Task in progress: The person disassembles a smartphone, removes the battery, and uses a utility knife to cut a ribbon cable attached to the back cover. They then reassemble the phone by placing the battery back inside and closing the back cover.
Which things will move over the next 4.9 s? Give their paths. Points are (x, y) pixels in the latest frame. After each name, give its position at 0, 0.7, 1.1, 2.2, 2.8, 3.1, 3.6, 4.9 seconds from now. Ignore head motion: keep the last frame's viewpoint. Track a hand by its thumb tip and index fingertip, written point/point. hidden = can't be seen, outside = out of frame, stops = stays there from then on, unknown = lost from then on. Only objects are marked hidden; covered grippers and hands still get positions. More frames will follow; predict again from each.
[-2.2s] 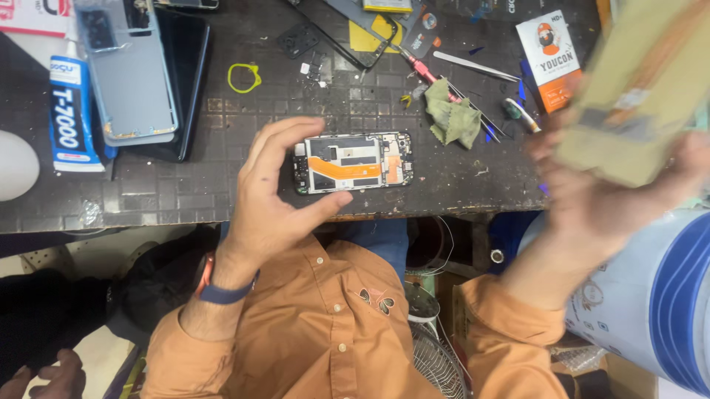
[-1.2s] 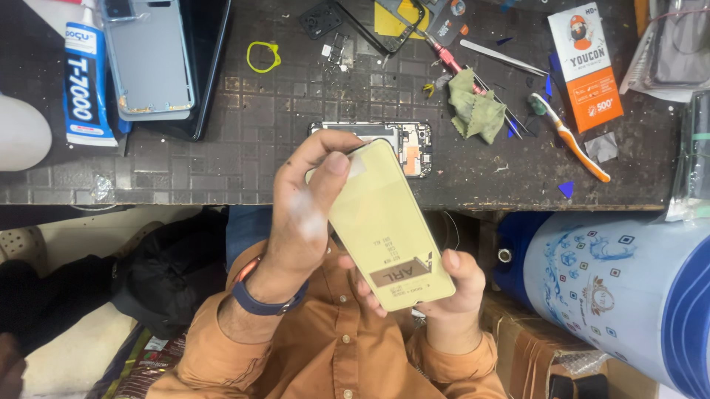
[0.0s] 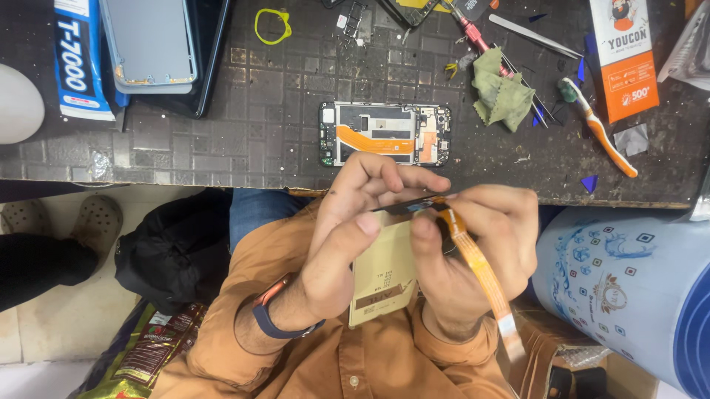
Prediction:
pale yellow phone display panel with orange ribbon cable: (385, 264) (385, 267) (386, 269) (390, 262) (393, 263) (392, 261) (387, 249) (346, 236)
orange and white toothbrush: (598, 129) (598, 129) (598, 129) (598, 129) (598, 129) (598, 129) (598, 129) (619, 118)
left hand: (374, 213)/(397, 190) (391, 204)/(412, 187) (399, 210)/(412, 199) (399, 231)/(405, 217) (403, 230)/(411, 218) (391, 220)/(402, 199) (391, 195)/(401, 177) (336, 176)/(354, 164)
right hand: (410, 205)/(447, 201) (414, 201)/(432, 197) (416, 205)/(432, 203) (408, 221)/(426, 216) (408, 222)/(428, 220) (412, 231)/(452, 207) (399, 249)/(410, 221) (601, 132)/(614, 126)

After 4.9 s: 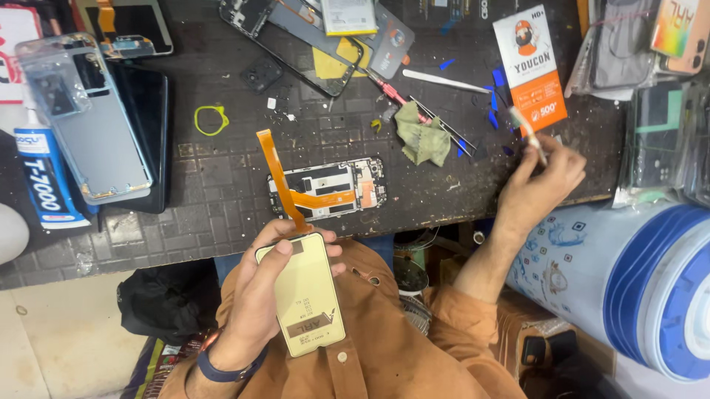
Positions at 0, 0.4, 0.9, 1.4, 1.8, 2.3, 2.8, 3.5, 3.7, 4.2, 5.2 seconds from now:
pale yellow phone display panel with orange ribbon cable: (302, 294) (304, 296) (305, 295) (303, 304) (309, 311) (284, 321) (232, 345) (239, 345) (239, 349) (243, 354) (313, 301)
orange and white toothbrush: (534, 142) (537, 146) (598, 97) (534, 143) stops
white and orange YOUCON packet: (530, 71) (532, 75) (587, 54) (542, 60) (549, 65) stops
light blue phone back cover: (87, 120) (87, 120) (87, 120) (87, 120) (87, 120) (87, 120) (109, 121) (87, 163) (78, 158) (67, 144) (67, 144)
left hand: (285, 242)/(303, 225) (287, 243)/(304, 232) (286, 241)/(304, 227) (289, 249)/(309, 237) (299, 255)/(321, 242) (267, 271)/(290, 254) (197, 308)/(222, 279) (198, 315)/(225, 283) (199, 319)/(227, 289) (200, 324)/(230, 292) (289, 242)/(314, 226)
right hand: (528, 148)/(537, 143) (510, 130)/(560, 102) (591, 94)/(598, 85) (531, 102)/(543, 87) (345, 141)/(343, 126) (182, 176)/(172, 144) (97, 221)/(93, 214) (75, 283)/(46, 285) (59, 279)/(19, 287) (27, 292)/outside (432, 224)/(424, 188)

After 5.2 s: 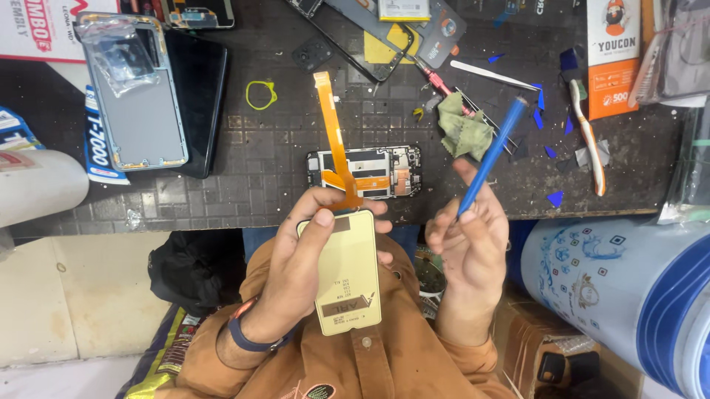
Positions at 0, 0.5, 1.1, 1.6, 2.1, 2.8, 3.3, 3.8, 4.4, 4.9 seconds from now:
pale yellow phone display panel with orange ribbon cable: (344, 272) (349, 275) (352, 275) (354, 272) (362, 280) (365, 278) (365, 275) (367, 274) (369, 280) (370, 282)
blue utility knife: (489, 161) (515, 240) (501, 224) (516, 243) (491, 247) (477, 252) (476, 247) (478, 233) (483, 239) (485, 238)
left hand: (326, 211)/(350, 199) (338, 211)/(360, 204) (340, 207)/(367, 199) (343, 204)/(365, 194) (363, 220)/(375, 207) (373, 223)/(383, 214) (377, 224)/(385, 216) (377, 221)/(383, 214) (379, 225)/(385, 216) (380, 228)/(387, 218)
right hand: (469, 209)/(463, 172) (454, 210)/(472, 206) (449, 212)/(454, 198) (475, 229)/(484, 215) (440, 234)/(442, 218) (405, 229)/(429, 222) (406, 224)/(430, 218) (405, 219)/(426, 216) (411, 224)/(433, 218) (412, 224)/(432, 218)

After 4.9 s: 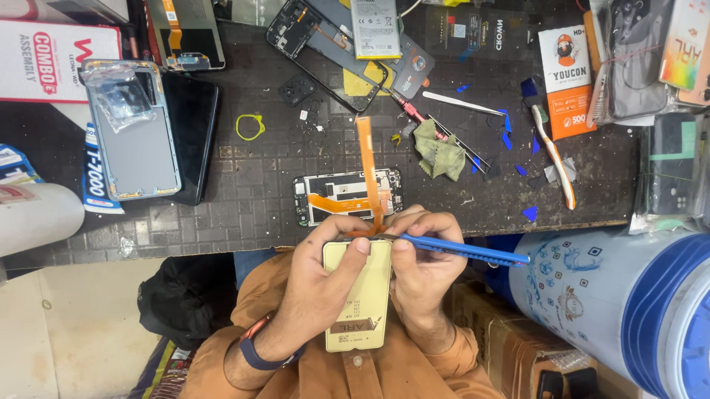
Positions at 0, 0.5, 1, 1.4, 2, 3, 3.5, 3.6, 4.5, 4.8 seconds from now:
blue utility knife: (460, 248) (461, 247) (456, 242) (457, 245) (457, 245) (450, 234) (453, 239) stops

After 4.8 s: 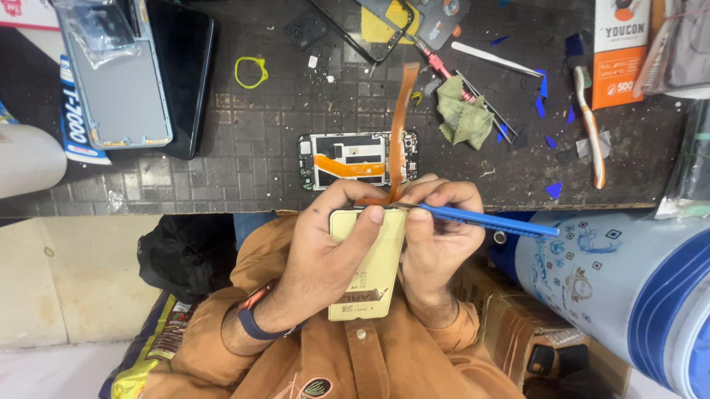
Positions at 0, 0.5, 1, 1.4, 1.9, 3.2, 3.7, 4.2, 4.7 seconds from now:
left hand: (378, 212)/(382, 205) (382, 213)/(383, 206) (381, 216)/(382, 206) (382, 213)/(385, 206) (359, 204)/(383, 198) (372, 217)/(380, 208) stops

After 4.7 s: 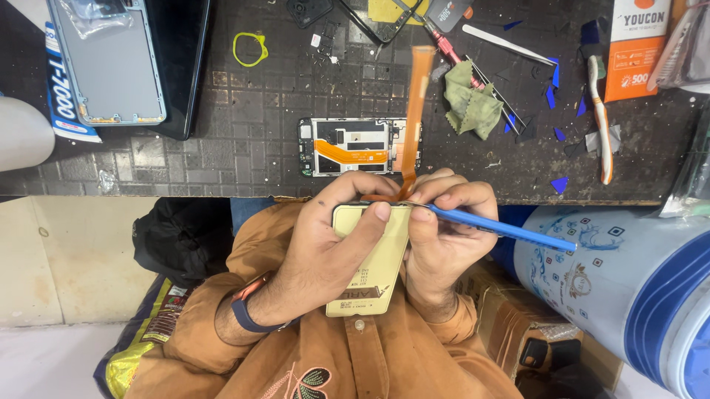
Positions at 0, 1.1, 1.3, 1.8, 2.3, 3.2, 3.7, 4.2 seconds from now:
pale yellow phone display panel with orange ribbon cable: (366, 259) (363, 265) (357, 273) (353, 263) (346, 261) (345, 238) (364, 200) (389, 202)
blue utility knife: (498, 227) (522, 239) (553, 209) (565, 158) (568, 144) (622, 169) stops
left hand: (385, 208)/(392, 200) (377, 213)/(385, 201) (365, 212)/(378, 210) (351, 203)/(389, 213) (338, 200)/(382, 204) (328, 176)/(373, 174) (344, 173)/(354, 111) (366, 212)/(360, 121)
right hand: (413, 205)/(440, 207) (428, 210)/(455, 209) (470, 193)/(496, 180) (499, 173)/(501, 167) (517, 162)/(526, 151) (529, 331)/(594, 284) (412, 264)/(457, 194) (395, 256)/(444, 173)

